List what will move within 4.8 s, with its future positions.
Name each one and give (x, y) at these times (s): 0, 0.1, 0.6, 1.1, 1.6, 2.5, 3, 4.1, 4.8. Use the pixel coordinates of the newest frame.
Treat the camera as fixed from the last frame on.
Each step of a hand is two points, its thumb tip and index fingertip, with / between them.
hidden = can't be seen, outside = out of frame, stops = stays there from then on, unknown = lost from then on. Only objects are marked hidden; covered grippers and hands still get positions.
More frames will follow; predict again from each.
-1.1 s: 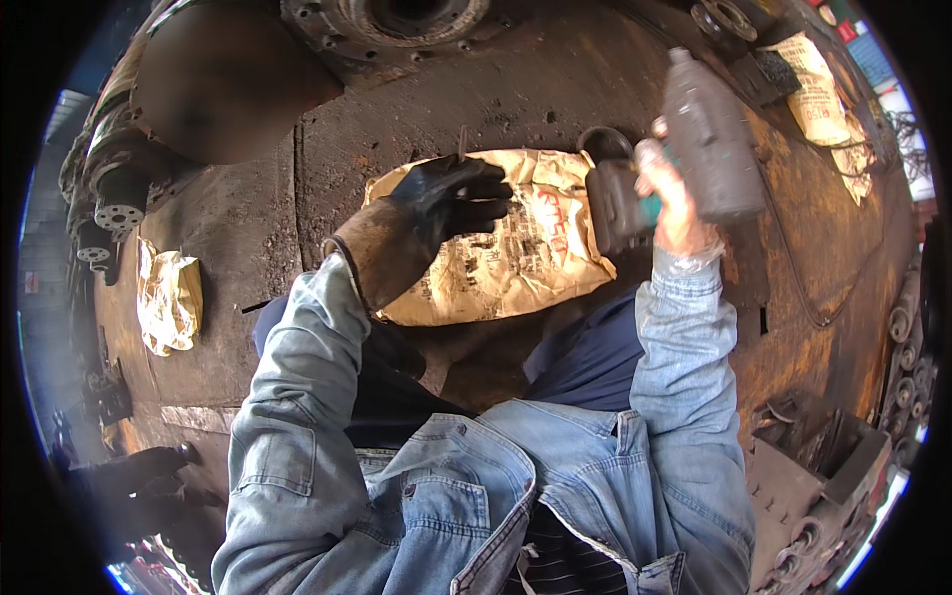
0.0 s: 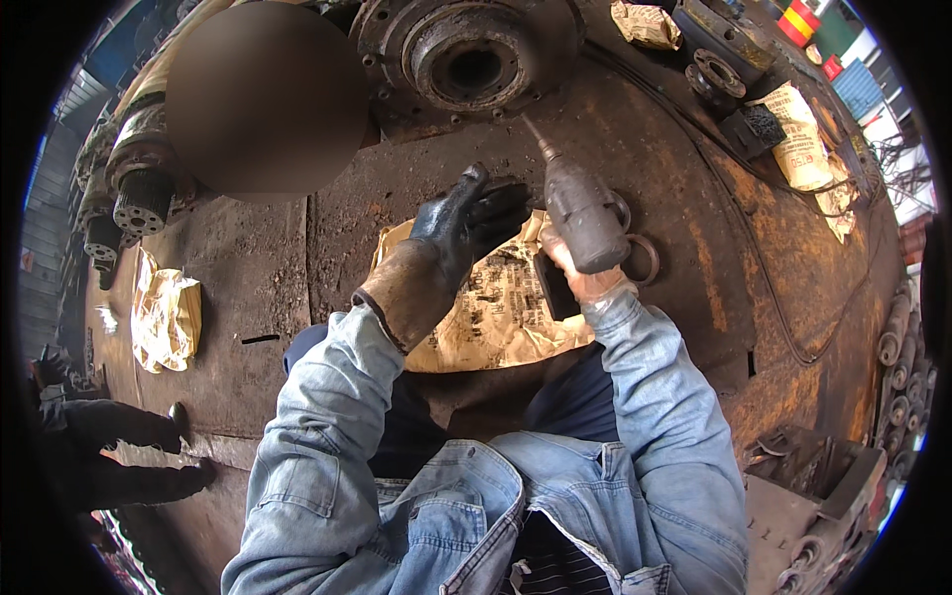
gray cordless impact wrench: (582, 213) (595, 204) (603, 195) (563, 200) (566, 201) (563, 198) (578, 201) (553, 212) (530, 216)
left hand: (483, 164)/(517, 185) (479, 162)/(514, 184) (480, 165)/(509, 183) (475, 169)/(500, 186) (467, 169)/(490, 185) (469, 162)/(492, 181) (571, 119)/(596, 140) (550, 125)/(567, 153) (502, 136)/(510, 158)
right hand: (549, 230)/(554, 194) (551, 226)/(561, 191) (565, 217)/(566, 210) (553, 221)/(573, 184) (556, 202)/(549, 185) (553, 205)/(553, 190) (566, 220)/(580, 189) (545, 226)/(553, 197) (535, 235)/(552, 204)

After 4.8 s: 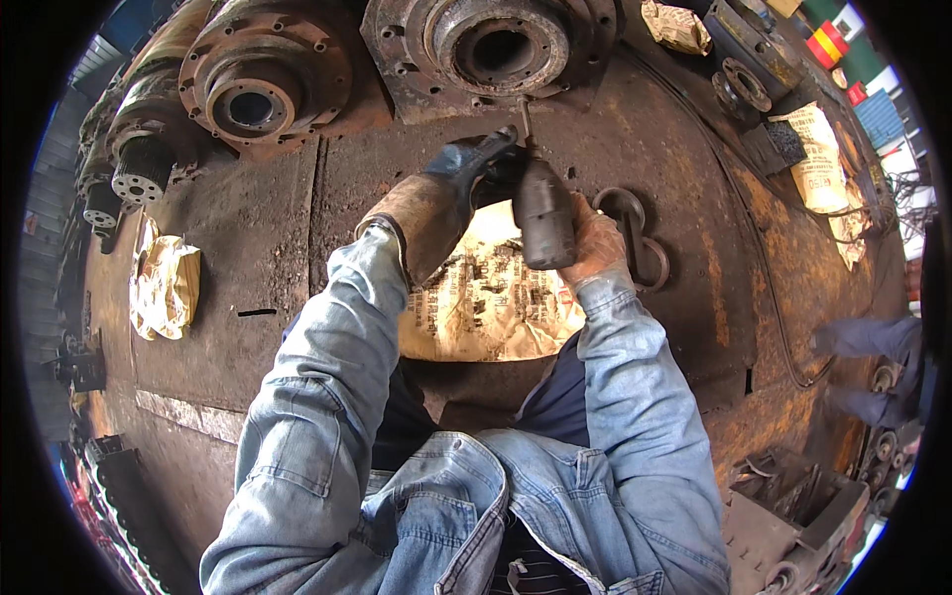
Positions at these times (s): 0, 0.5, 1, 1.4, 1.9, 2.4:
gray cordless impact wrench: (543, 213) (553, 214) (548, 253) (609, 217) (609, 210) (547, 201)
left hand: (520, 125)/(526, 149) (523, 129)/(532, 149) (530, 128)/(549, 149) (541, 113)/(548, 138) (529, 161)/(523, 174) (470, 127)/(496, 143)
right hand: (547, 233)/(566, 202) (543, 235)/(570, 198) (546, 285)/(560, 228) (570, 232)/(582, 206) (573, 224)/(577, 188) (527, 214)/(521, 179)

